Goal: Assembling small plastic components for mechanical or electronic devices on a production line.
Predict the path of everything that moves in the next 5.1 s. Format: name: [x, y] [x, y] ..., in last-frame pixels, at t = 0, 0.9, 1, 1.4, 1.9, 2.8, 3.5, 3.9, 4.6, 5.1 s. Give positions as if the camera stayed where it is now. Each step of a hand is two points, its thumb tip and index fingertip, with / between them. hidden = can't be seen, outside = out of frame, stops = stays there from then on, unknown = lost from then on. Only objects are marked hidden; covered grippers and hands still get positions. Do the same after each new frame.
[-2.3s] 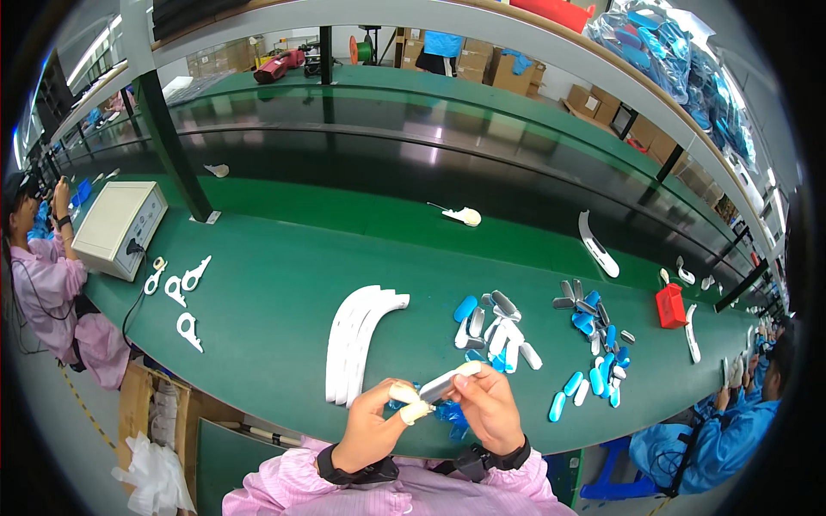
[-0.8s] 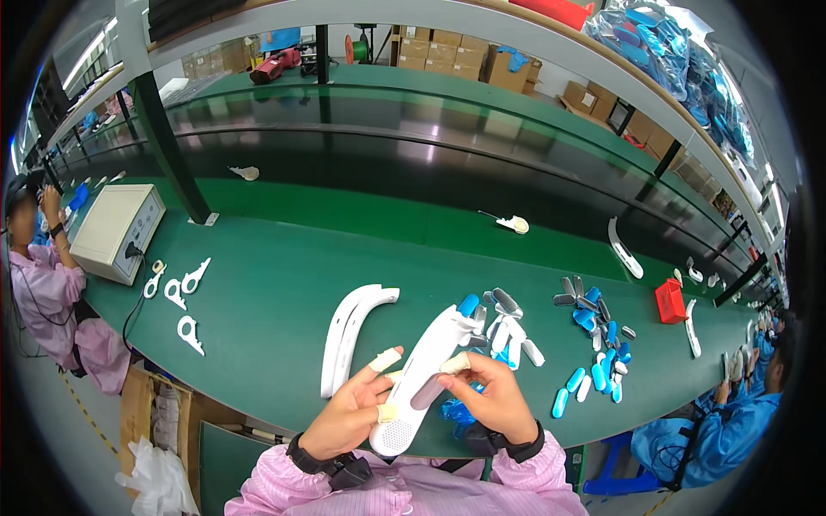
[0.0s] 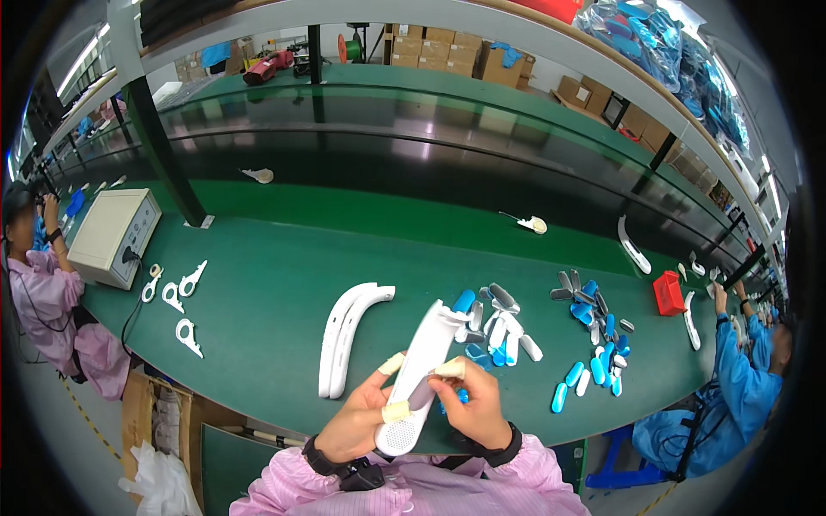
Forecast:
white curved plastic housing: [421, 369] [431, 374] [431, 374] [433, 373] [425, 372] [403, 358] [600, 204] stops
gray oval insert: [422, 392] [418, 395] [418, 395] [419, 395] [425, 395] [406, 367] hidden hidden hidden hidden
gray oval insert: hidden hidden hidden hidden hidden hidden hidden [468, 331] [422, 389] [425, 392]
left hand: [405, 408]/[407, 358] [407, 413]/[416, 367] [407, 413]/[416, 368] [408, 415]/[416, 368] [422, 415]/[410, 358] [407, 392]/[392, 342] [347, 385]/[347, 364] [386, 397]/[385, 369] [431, 427]/[430, 384] [431, 418]/[430, 382]
right hand: [432, 385]/[433, 375] [438, 398]/[436, 385] [436, 399]/[448, 395] [437, 403]/[435, 387] [435, 388]/[448, 354] [433, 412]/[424, 384] [477, 284]/[471, 271] [467, 334]/[469, 327] [426, 402]/[435, 395] [426, 405]/[431, 398]

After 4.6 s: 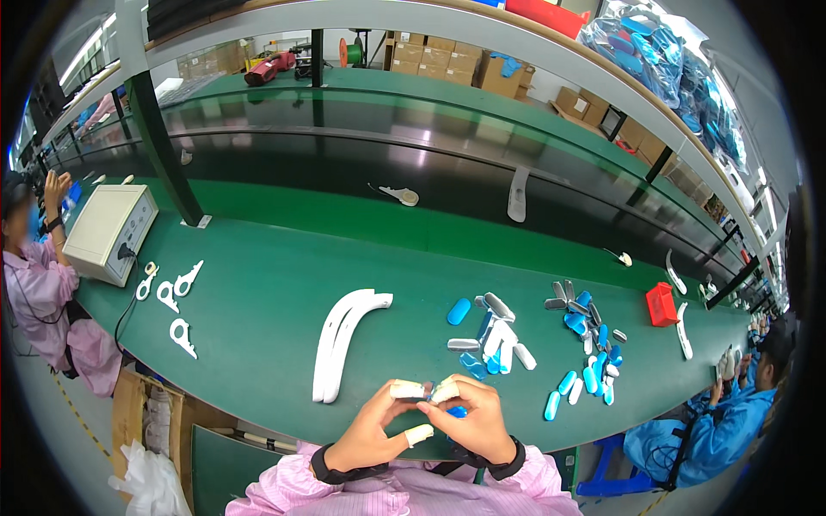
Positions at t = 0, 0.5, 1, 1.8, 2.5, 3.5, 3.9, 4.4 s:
white curved plastic housing: [343, 337] [343, 337] [343, 337] [343, 337] [351, 333] [417, 372] [432, 381] [413, 303]
gray oval insert: [418, 395] [421, 398] [407, 393] [428, 406] [458, 377] [415, 395] [429, 401] [410, 302]
blue protective film: [427, 392] [430, 398] [464, 400] hidden hidden hidden hidden hidden
left hand: [427, 432]/[426, 391] [426, 423]/[426, 389] [405, 409]/[407, 389] [405, 422]/[404, 420] [367, 380]/[368, 342] [393, 423]/[387, 357] [406, 424]/[401, 379] [372, 380]/[354, 336]
right hand: [422, 408]/[431, 401] [422, 410]/[427, 404] [469, 401]/[471, 396] [447, 385]/[434, 393] [471, 370]/[460, 355] [424, 391]/[421, 375] [431, 400]/[437, 363] [442, 336]/[429, 320]

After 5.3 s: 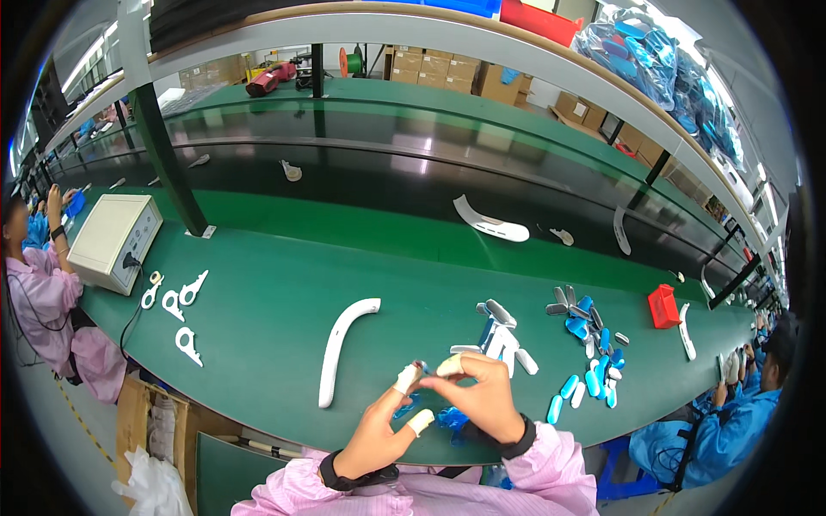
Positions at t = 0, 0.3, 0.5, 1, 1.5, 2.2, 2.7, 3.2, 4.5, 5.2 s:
white curved plastic housing: [334, 342] [334, 342] [334, 342] [334, 342] [334, 342] [334, 342] [334, 342] [334, 342] [334, 342] [353, 341]
gray oval insert: [425, 372] [429, 395] [428, 400] [425, 407] [418, 400] [434, 403] [460, 384] [494, 370] [473, 378] [461, 378]
blue protective film: [425, 369] [431, 394] [429, 399] [427, 405] [470, 411] hidden hidden hidden hidden hidden
left hand: [428, 419]/[416, 366] [428, 431]/[425, 385] [428, 435]/[431, 395] [423, 434]/[428, 403] [415, 415]/[415, 400] [404, 414]/[404, 412] [384, 397]/[381, 372] [420, 414]/[422, 405] [406, 403]/[407, 394] [348, 384]/[332, 329]
right hand: [428, 381]/[436, 372] [424, 415]/[436, 411] [421, 416]/[432, 412] [424, 421]/[431, 414] [473, 417]/[474, 406] [449, 394]/[441, 398] [475, 381]/[466, 376] [501, 368]/[491, 365] [490, 375]/[483, 371] [478, 372]/[467, 369]

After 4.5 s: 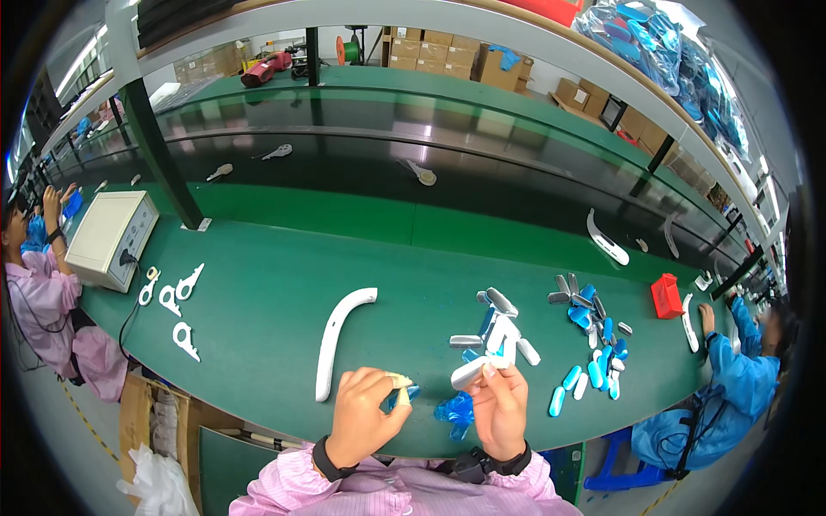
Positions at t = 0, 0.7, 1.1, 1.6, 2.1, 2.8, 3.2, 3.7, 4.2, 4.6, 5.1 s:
white curved plastic housing: [330, 333] [347, 334] [419, 372] [414, 373] [415, 377] [399, 349] [457, 243] [374, 326] hidden hidden hidden
gray oval insert: [471, 372] [459, 371] [431, 389] [417, 398] [422, 396] [455, 284] [466, 240] hidden hidden hidden hidden
left hand: [404, 396]/[405, 387] [345, 377]/[328, 320] [398, 427]/[390, 355] [414, 423]/[404, 366] [413, 419]/[405, 372] [404, 394]/[390, 342] [362, 379]/[347, 345] [366, 338]/[362, 307] [203, 466]/[186, 465] [200, 474]/[176, 490] [186, 468]/[157, 473]
right hand: [490, 368]/[483, 364] [477, 364]/[466, 361] [445, 382]/[444, 371] [426, 394]/[428, 380] [429, 391]/[438, 374] [424, 404]/[414, 386] [492, 273]/[489, 265] [417, 383]/[415, 307] [393, 439]/[352, 402] [308, 469]/[278, 438] [318, 464]/[299, 427]

